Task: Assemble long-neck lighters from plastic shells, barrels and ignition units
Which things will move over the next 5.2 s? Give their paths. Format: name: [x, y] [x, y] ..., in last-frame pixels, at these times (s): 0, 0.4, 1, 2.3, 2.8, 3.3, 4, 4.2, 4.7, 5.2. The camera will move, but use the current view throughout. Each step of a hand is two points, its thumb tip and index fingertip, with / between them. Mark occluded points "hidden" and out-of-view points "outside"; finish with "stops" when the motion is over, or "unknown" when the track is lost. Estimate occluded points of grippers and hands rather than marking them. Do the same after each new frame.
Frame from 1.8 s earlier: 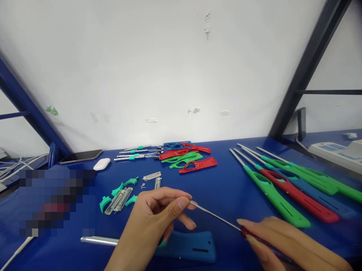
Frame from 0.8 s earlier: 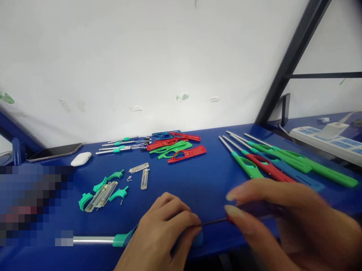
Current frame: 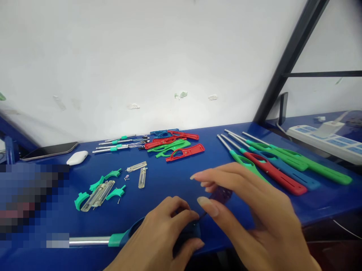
screwdriver with red-purple handle: [215, 202] [203, 199] [185, 195] [183, 194] [182, 195] [183, 196] [183, 199] [183, 196] [185, 202] [184, 200]
blue long-neck lighter: [136, 236] [132, 238] [126, 232] stops
left hand: [193, 235]/[203, 216] [192, 235]/[202, 218] [187, 219]/[192, 203] stops
right hand: [203, 196]/[194, 181] [191, 198]/[176, 183] [176, 195]/[159, 182] [185, 188]/[172, 183] [188, 186]/[169, 181] [187, 189]/[170, 181] [190, 190]/[172, 185] [191, 187]/[167, 180] [185, 200]/[170, 196] [189, 193]/[167, 184]

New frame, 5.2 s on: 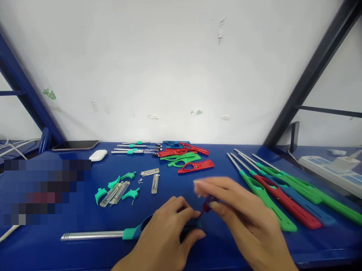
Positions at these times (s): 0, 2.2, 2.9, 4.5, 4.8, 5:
screwdriver with red-purple handle: [207, 205] [301, 191] [167, 195] [167, 195] hidden hidden
blue long-neck lighter: [143, 228] [238, 183] stops
red plastic shell half: [196, 166] [196, 166] [196, 166] hidden hidden [183, 197]
left hand: [197, 232]/[202, 217] [237, 233]/[232, 222] [115, 169]/[121, 169] [111, 181]/[118, 178] [113, 180]/[119, 177] [115, 178]/[119, 176]
right hand: [210, 201]/[194, 189] [277, 198]/[273, 199] [194, 190]/[189, 192] unknown

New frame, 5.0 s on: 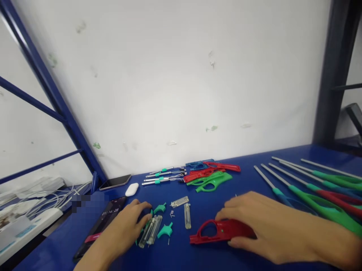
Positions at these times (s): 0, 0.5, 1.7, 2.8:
red plastic shell half: [223, 232] [222, 234] [215, 238] [214, 236]
left hand: [150, 211]/[153, 208] [153, 211]/[152, 208] [153, 211]/[154, 207] [161, 187]/[161, 180]
right hand: [231, 245]/[220, 231] [230, 244]/[221, 233] [225, 246]/[215, 233] [223, 240]/[215, 231]

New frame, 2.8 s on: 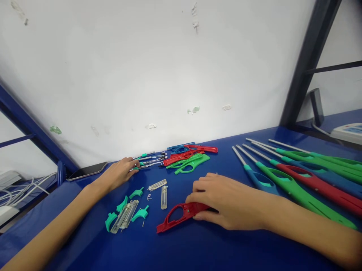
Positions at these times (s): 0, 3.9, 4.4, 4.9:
red plastic shell half: [186, 215] [171, 229] stops
red plastic shell half: [178, 158] [238, 216] [220, 237] [204, 255]
metal barrel with teal collar and wires: [136, 169] hidden [118, 250] [122, 249]
right hand: [194, 217]/[188, 209] [255, 244]/[235, 213] unknown

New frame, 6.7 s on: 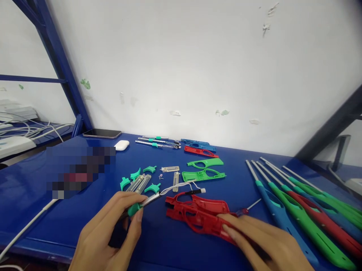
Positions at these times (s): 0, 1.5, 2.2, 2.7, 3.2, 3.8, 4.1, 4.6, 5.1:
red plastic shell half: [205, 222] [211, 242] stops
metal barrel with teal collar and wires: [134, 209] [154, 227] [148, 225] [148, 225] [152, 225] [152, 225] [152, 225] stops
left hand: [140, 211]/[144, 200] [155, 231]/[169, 219] [143, 226]/[163, 232] [161, 240]/[166, 231] [187, 222]/[193, 230] [186, 223]/[193, 233] [185, 225]/[192, 234] [177, 212]/[189, 212] [153, 188]/[158, 186]
right hand: [230, 230]/[214, 219] [225, 249]/[219, 208] [226, 249]/[218, 217] [224, 252]/[220, 227] [219, 242]/[213, 235] [219, 243]/[213, 245] [221, 245]/[213, 246] [221, 242]/[212, 245] [225, 245]/[213, 243]

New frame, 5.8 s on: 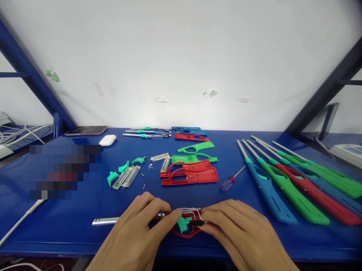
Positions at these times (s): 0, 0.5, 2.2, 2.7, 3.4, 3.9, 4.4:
red plastic shell half: [199, 222] [200, 227] [201, 230] stops
metal barrel with teal collar and wires: [136, 219] [130, 227] hidden hidden [133, 223] [133, 228] [129, 227]
teal plastic trigger: [183, 224] [190, 226] hidden hidden [194, 229] [195, 230] [189, 228]
left hand: [150, 224]/[182, 211] [161, 223]/[186, 216] unknown
right hand: [207, 225]/[200, 222] [206, 229]/[202, 229] [212, 244]/[199, 230] [209, 236]/[197, 230] [207, 236]/[198, 232] [206, 232]/[197, 231] [206, 234]/[197, 229]

